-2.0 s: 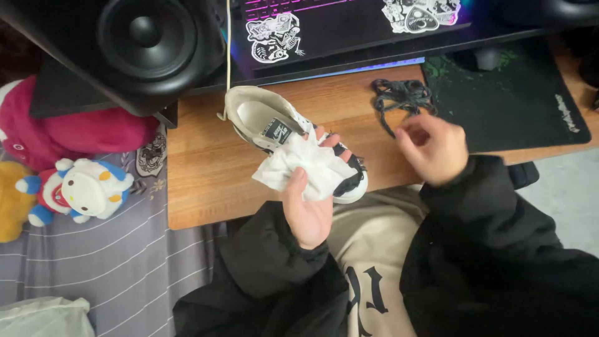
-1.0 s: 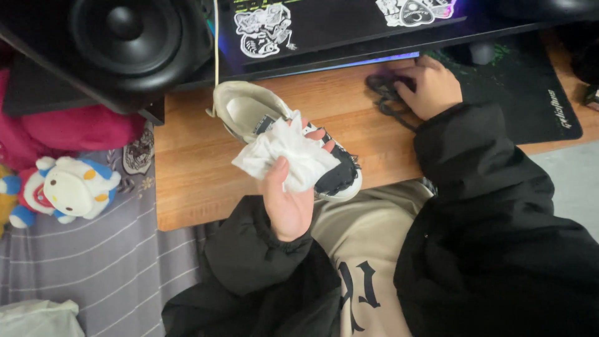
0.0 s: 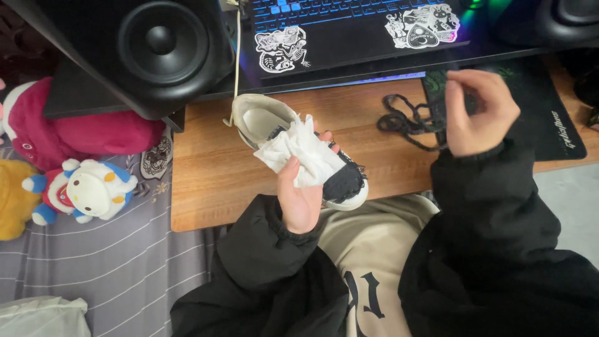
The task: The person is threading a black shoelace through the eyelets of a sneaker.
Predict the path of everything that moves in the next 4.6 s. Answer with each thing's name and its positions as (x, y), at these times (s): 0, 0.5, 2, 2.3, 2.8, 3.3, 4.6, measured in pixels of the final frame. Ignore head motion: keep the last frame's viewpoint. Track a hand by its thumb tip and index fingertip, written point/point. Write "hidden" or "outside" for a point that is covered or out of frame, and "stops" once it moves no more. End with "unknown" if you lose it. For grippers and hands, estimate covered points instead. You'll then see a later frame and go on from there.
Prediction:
black shoelace: (410, 122) (409, 129) (410, 131) (398, 142) (402, 142) (392, 144) (410, 139)
crumpled white wipe: (299, 154) (321, 170) (351, 184) (352, 185) (339, 179) (330, 174) (348, 181)
left hand: (294, 154)/(302, 123) (295, 182)/(323, 132) (352, 186)/(348, 198) (355, 185)/(356, 183) (344, 181)/(342, 187) (338, 180)/(335, 176) (348, 195)/(340, 176)
right hand: (454, 80)/(450, 72) (332, 174)/(335, 172) (371, 163)/(371, 160) (460, 124)/(451, 119) (417, 158)/(438, 131) (429, 141)/(428, 153) (391, 152)/(394, 160)

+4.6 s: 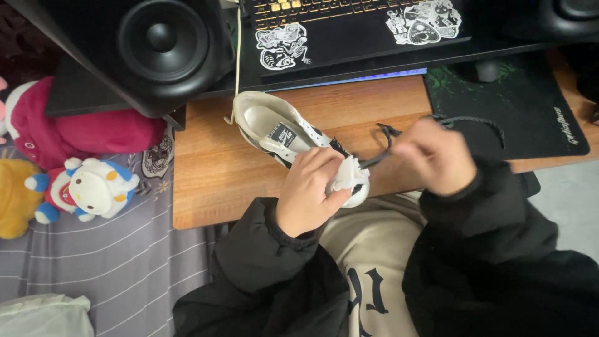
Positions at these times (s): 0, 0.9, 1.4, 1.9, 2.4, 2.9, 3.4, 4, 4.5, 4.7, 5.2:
black shoelace: (412, 133) (431, 127) (406, 153) (416, 138) (408, 149) (403, 156) (432, 137) (421, 147) (407, 147) (420, 136) (420, 136)
crumpled white wipe: (349, 176) (351, 173) (346, 166) (353, 168) (352, 166) (353, 169) (352, 167) (345, 166) (328, 157) (344, 156) (523, 91)
left hand: (349, 189)/(341, 171) (347, 186)/(343, 171) (341, 175)/(343, 164) (348, 178)/(345, 166) (347, 175)/(345, 163) (349, 179)/(344, 164) (345, 177)/(343, 163) (337, 175)/(338, 165) (330, 155)/(331, 140) (345, 165)/(334, 131) (312, 150)/(307, 133)
right hand: (392, 146)/(396, 155) (373, 157)/(372, 155) (461, 90)/(463, 74) (368, 156)/(370, 155) (456, 98)/(463, 80) (398, 133)/(404, 141) (371, 150)/(374, 134) (448, 106)/(442, 125) (402, 111)/(405, 93) (357, 207)/(349, 142) (525, 88)/(528, 75)

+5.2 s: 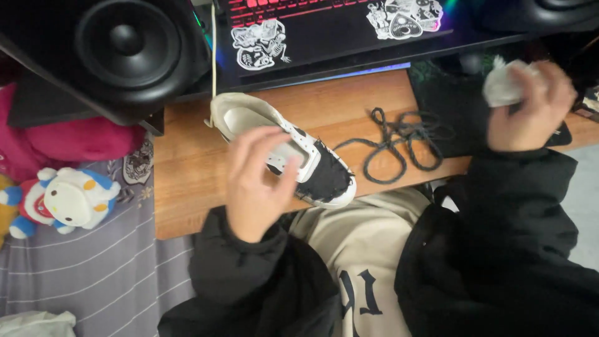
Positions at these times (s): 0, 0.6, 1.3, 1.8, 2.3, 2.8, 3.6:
black shoelace: (398, 142) (417, 127) (416, 120) (411, 106) (426, 116) (412, 140) (406, 145)
crumpled white wipe: (507, 84) (496, 99) stops
left hand: (296, 155)/(290, 138) (281, 154)/(294, 150) (298, 158)/(302, 158) (302, 157)/(302, 155) (308, 157)/(300, 155) (308, 150)/(306, 155) (280, 148)/(279, 153)
right hand: (509, 81)/(512, 68) (344, 151)/(347, 137) (330, 149)/(330, 145) (329, 149)/(331, 149) (318, 152)/(324, 153) (460, 126)/(459, 119) (427, 139)/(428, 132)

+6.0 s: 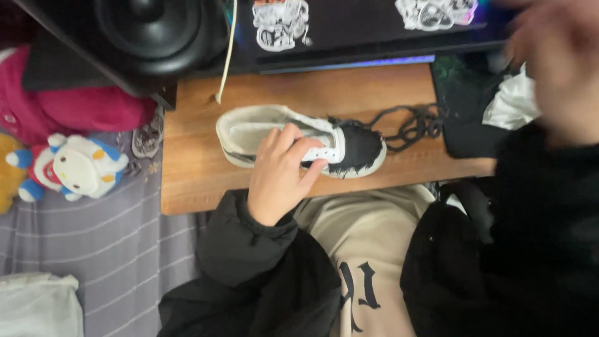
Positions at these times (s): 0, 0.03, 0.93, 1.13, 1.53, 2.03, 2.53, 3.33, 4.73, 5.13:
black and white sneaker: (301, 141) (300, 141) (301, 142) (300, 142) (299, 147) (302, 161) (303, 162) (306, 160) (306, 165) (301, 164)
left hand: (324, 160)/(318, 146) (324, 159)/(318, 147) (327, 161)/(317, 153) (326, 162)/(316, 156) (324, 165)/(316, 163) (311, 162)/(315, 167) (303, 167)/(323, 163) (309, 167)/(325, 165) (301, 156)/(306, 159) (298, 162)/(298, 162)
right hand: (536, 12)/(515, 25) (503, 42)/(485, 48) (337, 159)/(342, 161) (338, 161)/(342, 162) (339, 165)/(341, 167) (341, 177)/(337, 171) (328, 180)/(327, 165) (338, 175)/(342, 169) (331, 171)/(327, 153) (322, 154)/(320, 153)

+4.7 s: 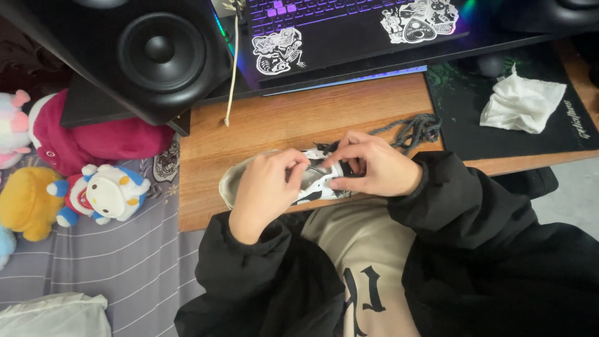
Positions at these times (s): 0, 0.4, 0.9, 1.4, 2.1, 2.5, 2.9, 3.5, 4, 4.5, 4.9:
black shoelace: (412, 131) (409, 131) (406, 132) (409, 132) (410, 132) (411, 132) (407, 133) (401, 135) (388, 139) (380, 148) (385, 143)
left hand: (303, 168)/(308, 171) (300, 174)/(300, 174) (302, 176)/(300, 178) (312, 166)/(313, 164) (320, 163)/(319, 157) (320, 162)/(320, 160) (316, 161)/(312, 163) (296, 166)/(296, 170) (274, 165)/(276, 162) (296, 167)/(297, 164) (323, 166)/(317, 138)
right hand: (332, 180)/(328, 164) (323, 165)/(321, 165) (318, 163)/(322, 164) (324, 162)/(327, 164) (323, 166)/(327, 165) (323, 166)/(326, 165) (319, 205)/(313, 150) (333, 207)/(321, 152) (337, 212)/(322, 153) (319, 173)/(307, 185) (321, 163)/(317, 170)

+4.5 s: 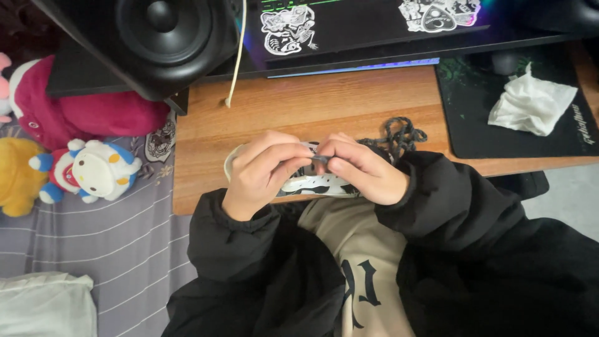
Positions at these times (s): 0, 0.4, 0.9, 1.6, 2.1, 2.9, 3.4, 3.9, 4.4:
black shoelace: (397, 139) (401, 134) (404, 135) (399, 139) (319, 151) (340, 166) (379, 154) (354, 150) (313, 145)
left hand: (307, 153)/(308, 150) (336, 154)/(330, 124) (324, 142)/(333, 123) (292, 130)/(309, 132) (266, 124)/(285, 129) (210, 107)/(237, 113) (207, 112)/(229, 114) (192, 114)/(213, 118) (191, 114)/(216, 120)
right hand: (329, 161)/(315, 173) (331, 151)/(326, 158) (321, 160)/(322, 146) (314, 196)/(318, 139) (319, 202)/(321, 144) (387, 185)/(376, 153) (544, 46)/(538, 40) (586, 47)/(582, 38) (297, 191)/(306, 128)

